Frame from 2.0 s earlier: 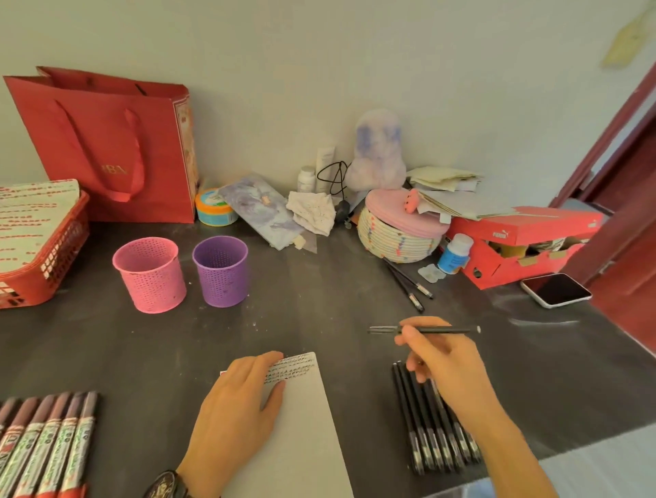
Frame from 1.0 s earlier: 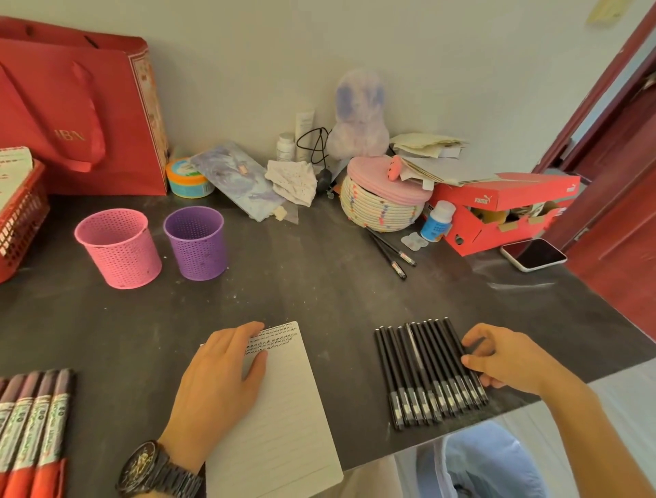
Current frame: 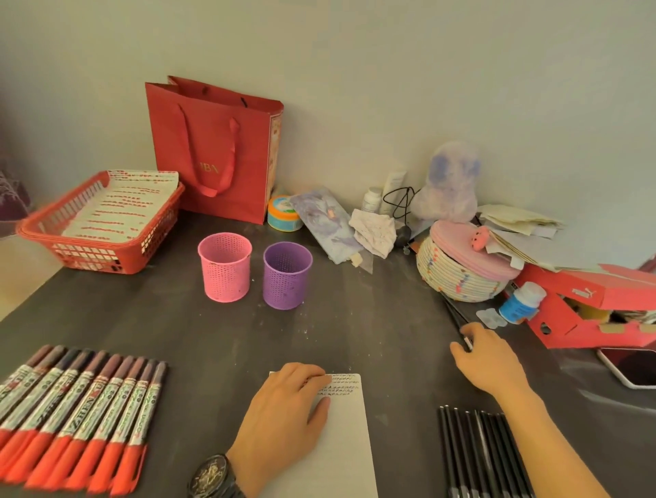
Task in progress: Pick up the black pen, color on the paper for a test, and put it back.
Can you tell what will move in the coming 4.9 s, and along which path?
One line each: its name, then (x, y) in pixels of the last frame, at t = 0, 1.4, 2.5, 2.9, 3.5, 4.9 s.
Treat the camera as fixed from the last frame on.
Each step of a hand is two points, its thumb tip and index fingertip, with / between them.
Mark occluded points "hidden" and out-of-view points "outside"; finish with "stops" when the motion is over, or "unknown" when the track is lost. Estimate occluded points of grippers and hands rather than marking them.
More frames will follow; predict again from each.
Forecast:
black pen: (458, 324) (372, 401) (399, 378) (396, 378) (398, 379) (403, 399)
left hand: (326, 410)/(328, 389) (349, 407)/(313, 427) (344, 413)/(327, 390) (343, 412)/(327, 392) (344, 411)/(326, 391) (329, 381)/(330, 377)
right hand: (452, 344)/(460, 334) (352, 399)/(347, 399) (371, 367)/(374, 388) (367, 366)/(371, 387) (369, 367)/(373, 388) (386, 389)/(377, 387)

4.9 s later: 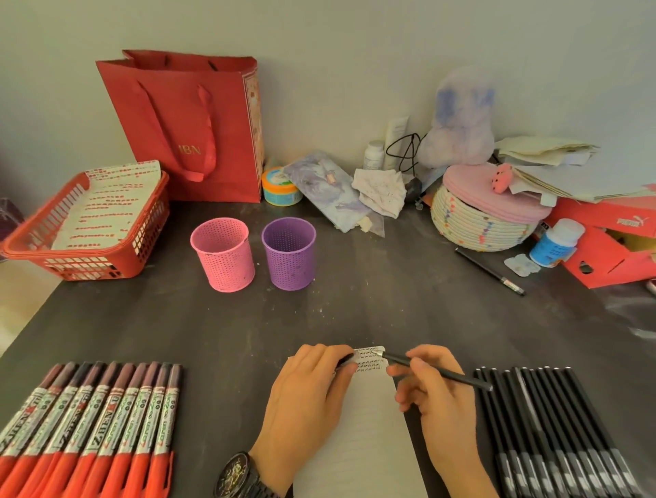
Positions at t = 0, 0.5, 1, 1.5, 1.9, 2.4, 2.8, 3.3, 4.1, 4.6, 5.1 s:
black pen: (435, 371) (422, 372) (466, 356) (627, 434) (612, 429) stops
black pen: (490, 271) (490, 271) (490, 271) (490, 271) (490, 271) (490, 271) (472, 279) (432, 354) (401, 390) (438, 382) (432, 399)
left hand: (351, 362)/(352, 356) (354, 367)/(364, 351) (370, 388)/(360, 341) (365, 390)/(359, 367) (363, 388)/(357, 366) (364, 392)/(359, 372) (363, 392)/(360, 371) (366, 394)/(365, 363) (380, 391)/(343, 413) (365, 388)/(335, 381) (355, 477)/(326, 466)
right hand: (414, 361)/(404, 361) (405, 364)/(399, 368) (456, 345)/(438, 359) (602, 417)/(612, 411) (601, 415)/(601, 412) (498, 288)/(504, 270) (477, 286)/(480, 279) (420, 357)/(422, 357) (386, 390)/(382, 385) (438, 362)/(431, 382) (396, 376)/(391, 385)

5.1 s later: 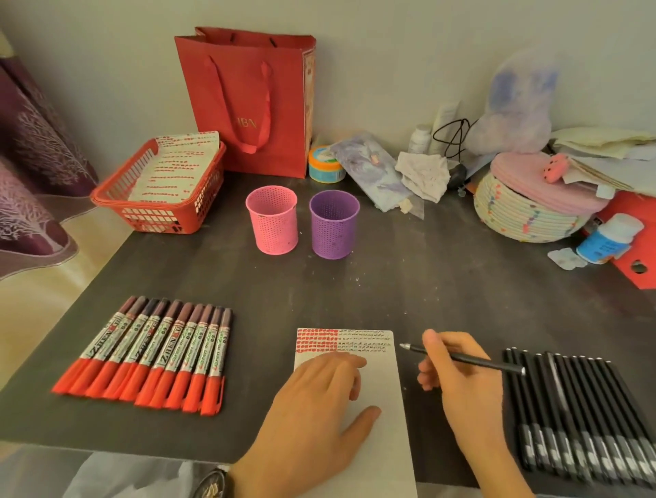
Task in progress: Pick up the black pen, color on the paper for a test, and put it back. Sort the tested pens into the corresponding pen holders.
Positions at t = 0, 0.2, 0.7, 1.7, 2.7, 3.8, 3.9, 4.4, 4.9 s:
black pen: (462, 358) (450, 330) (444, 332) (442, 332) (467, 328) (544, 386) (578, 400) outside (618, 423)
bunch of black pens: (539, 410) (539, 410) (539, 410) (539, 410) (539, 410) (539, 410) (539, 410) (533, 409) (511, 401)
bunch of black pens: hidden hidden hidden hidden hidden outside outside outside (638, 427)
left hand: (384, 413)/(358, 401) (414, 413)/(394, 398) (411, 407)/(391, 393) (383, 392)/(386, 394) (374, 362)/(376, 313) (478, 406)/(486, 381) (548, 440)/(544, 384) (582, 393)/(509, 360) (524, 368)/(506, 356)
right hand: (429, 335)/(423, 344) (425, 313)/(415, 326) (409, 319)/(418, 345) (406, 319)/(412, 340) (455, 306)/(433, 316) (517, 372)/(494, 379) (578, 380)/(537, 396) (646, 395)/outside (583, 392)/(616, 402)

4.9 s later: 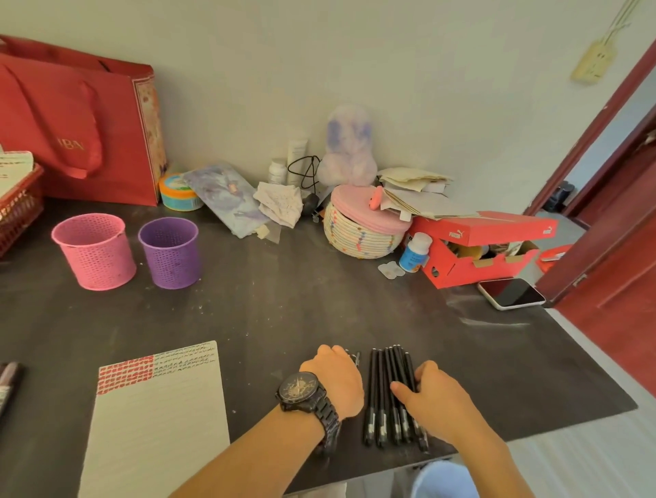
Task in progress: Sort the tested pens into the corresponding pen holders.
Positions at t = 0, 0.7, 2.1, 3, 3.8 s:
bunch of black pens: (340, 400) (269, 315) (162, 222) (156, 225) (156, 225)
bunch of black pens: (410, 397) (413, 344) (177, 225) stops
bunch of black pens: (382, 397) (382, 397) hidden (378, 398) (343, 350)
left hand: (346, 368)/(335, 360) (294, 283)/(287, 291) (137, 153)/(162, 162) (290, 371)/(295, 327) (291, 359)/(296, 322)
right hand: (391, 379)/(414, 381) (400, 335)/(408, 340) (205, 182)/(211, 175) (365, 370)/(388, 374) (340, 321)/(329, 323)

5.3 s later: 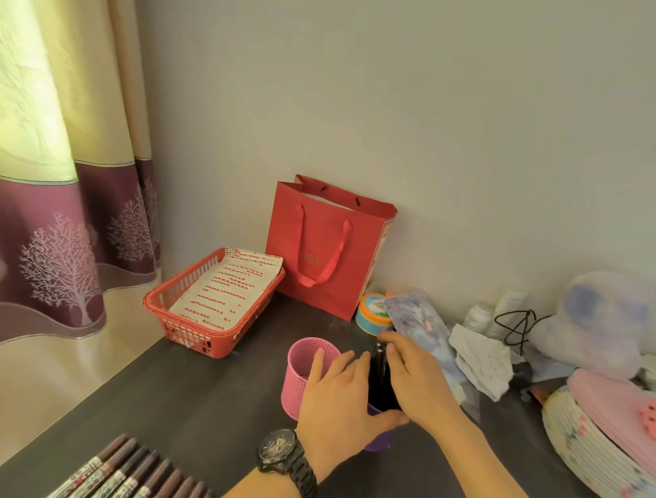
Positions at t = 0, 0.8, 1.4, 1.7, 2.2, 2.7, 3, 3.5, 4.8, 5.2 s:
bunch of black pens: (380, 375) (394, 375) stops
bunch of red-capped markers: (105, 470) (105, 470) (108, 484) outside (88, 481) (178, 391) (283, 414) (295, 449) (298, 325) (303, 346)
bunch of red-capped markers: (197, 490) (197, 490) outside outside outside (305, 445) (356, 415) (357, 435) outside outside
left hand: (407, 413)/(371, 349) outside/(52, 457) outside outside outside (183, 389)/(188, 380) (295, 451)/(291, 430) (308, 478)/(300, 464) (319, 313)/(322, 316) (323, 344)/(327, 337)
right hand: (389, 344)/(376, 335) outside outside outside/(217, 496) (231, 489)/outside (294, 404)/(288, 412) (338, 359)/(336, 392) (329, 379)/(330, 414) (397, 451)/(399, 468) (397, 450)/(399, 466)

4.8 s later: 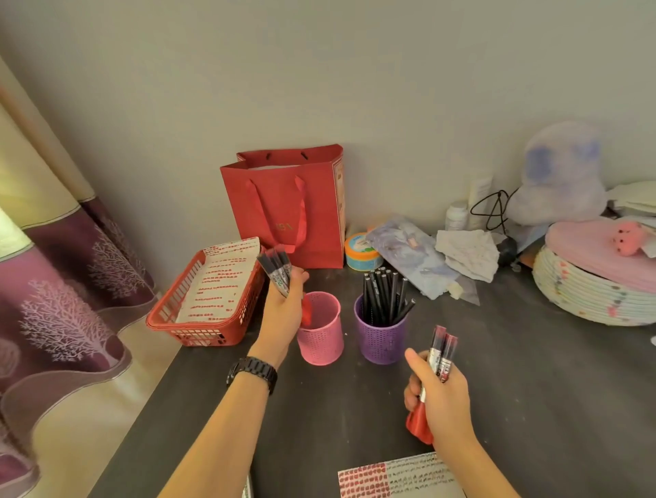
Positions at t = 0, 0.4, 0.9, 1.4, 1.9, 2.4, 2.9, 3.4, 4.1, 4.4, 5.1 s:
bunch of red-capped markers: (287, 287) (300, 303) (300, 300) (300, 298) (296, 291) (298, 297) (307, 305) stops
bunch of red-capped markers: (432, 384) (433, 384) (398, 296) (317, 295) (307, 286) (312, 290) (326, 299) stops
pair of red-capped markers: (232, 462) (232, 462) (232, 462) (232, 462) (232, 462) (232, 462) (232, 462) (232, 462) (244, 472) (256, 470) (263, 321)
pair of red-capped markers: (271, 454) (271, 454) (271, 454) (271, 454) (271, 454) (271, 454) (271, 454) (271, 454) (292, 436) (302, 421) (462, 373)
left hand: (299, 269)/(304, 271) (316, 295)/(317, 287) (312, 296)/(314, 287) (307, 281)/(304, 276) (294, 276)/(307, 276) (300, 291)/(305, 280) (285, 282)/(273, 264) (192, 479)/(182, 461) (238, 489)/(209, 491) (242, 493)/(247, 490) (259, 305)/(268, 300)
right hand: (405, 353)/(412, 365) (406, 353)/(412, 364) (388, 258)/(382, 262) (312, 254)/(322, 243) (310, 270)/(304, 261) (315, 271)/(313, 269) (302, 311)/(305, 272) outside/(252, 487) outside/(264, 473) (253, 463)/(265, 477) (430, 376)/(453, 407)

